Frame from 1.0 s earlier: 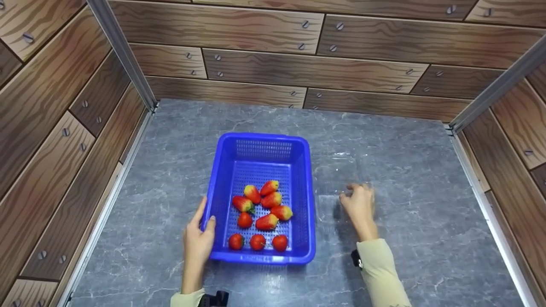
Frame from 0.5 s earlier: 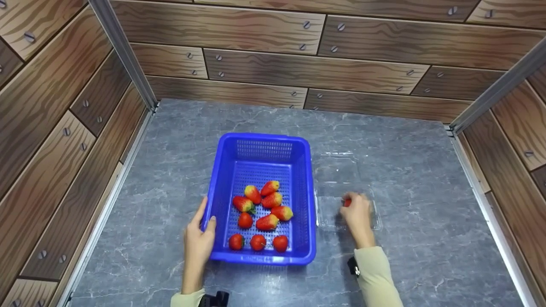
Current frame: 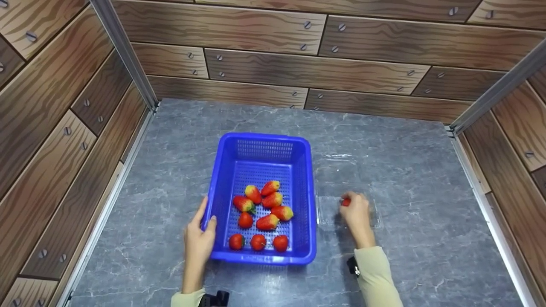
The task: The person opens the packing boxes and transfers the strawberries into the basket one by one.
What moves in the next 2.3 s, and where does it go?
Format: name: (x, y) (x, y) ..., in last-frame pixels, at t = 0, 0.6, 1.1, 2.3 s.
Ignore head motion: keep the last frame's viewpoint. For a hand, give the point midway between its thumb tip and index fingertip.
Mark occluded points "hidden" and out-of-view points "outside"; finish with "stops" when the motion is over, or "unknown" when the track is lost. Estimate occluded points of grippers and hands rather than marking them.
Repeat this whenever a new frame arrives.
clear plastic clamshell box: (342, 190) (340, 182) (339, 172) (339, 172)
red strawberry: (346, 202) (347, 191) (345, 178) (291, 158)
right hand: (349, 205) (349, 195) (347, 182) (295, 163)

